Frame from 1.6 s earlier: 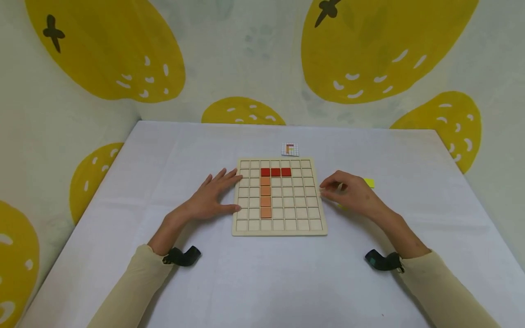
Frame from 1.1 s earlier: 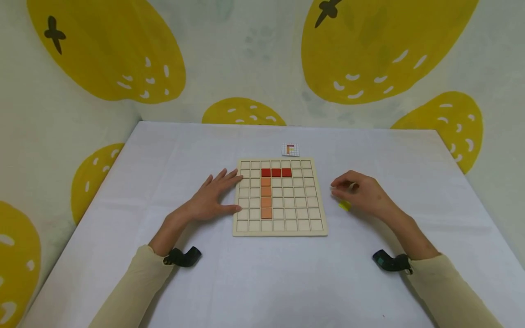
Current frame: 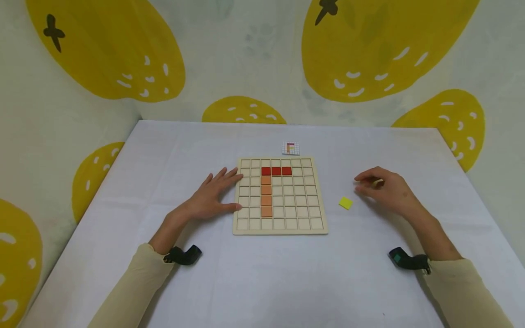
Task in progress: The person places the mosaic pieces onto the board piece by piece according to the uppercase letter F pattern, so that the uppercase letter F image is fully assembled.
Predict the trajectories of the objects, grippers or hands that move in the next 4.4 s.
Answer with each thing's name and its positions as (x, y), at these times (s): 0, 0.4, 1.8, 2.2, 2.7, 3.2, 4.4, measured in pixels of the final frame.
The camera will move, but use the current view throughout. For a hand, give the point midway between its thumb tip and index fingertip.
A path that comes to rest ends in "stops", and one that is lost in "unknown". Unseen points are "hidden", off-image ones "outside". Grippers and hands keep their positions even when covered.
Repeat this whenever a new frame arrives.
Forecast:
yellow square mosaic tile: (369, 183) (369, 183) (364, 183) (357, 181) (344, 178) (328, 176) (306, 179)
right hand: (363, 185) (369, 184) (369, 184) (362, 183) (350, 180) (334, 180) (311, 181)

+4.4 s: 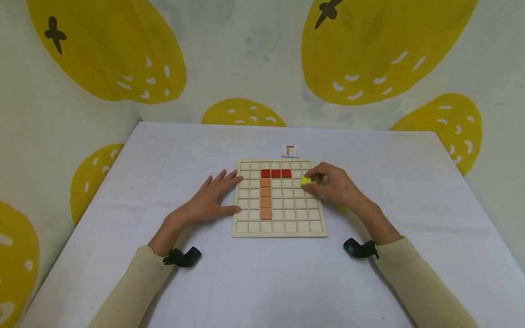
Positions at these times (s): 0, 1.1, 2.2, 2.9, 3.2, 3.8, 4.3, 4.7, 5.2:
yellow square mosaic tile: (306, 181) (285, 188) (277, 193) stops
right hand: (311, 183) (289, 190) (280, 195) (288, 191) (294, 190) (306, 191) (319, 191) (329, 193) (337, 196)

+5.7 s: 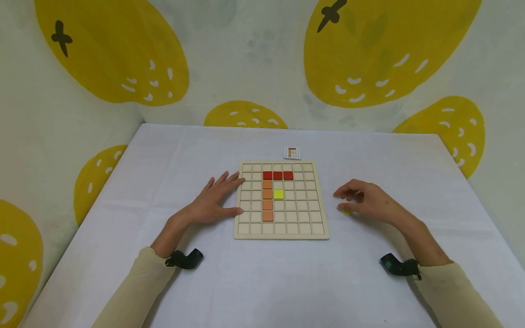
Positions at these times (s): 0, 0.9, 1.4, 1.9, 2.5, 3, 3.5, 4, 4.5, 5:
yellow square mosaic tile: (347, 211) (347, 208) (349, 206) (343, 198) (331, 191) (320, 184) (312, 183) (304, 184) (297, 188) (291, 192)
right hand: (343, 203) (350, 211) (354, 208) (348, 202) (336, 193) (325, 186) (317, 184) (308, 186) (301, 190) (295, 195)

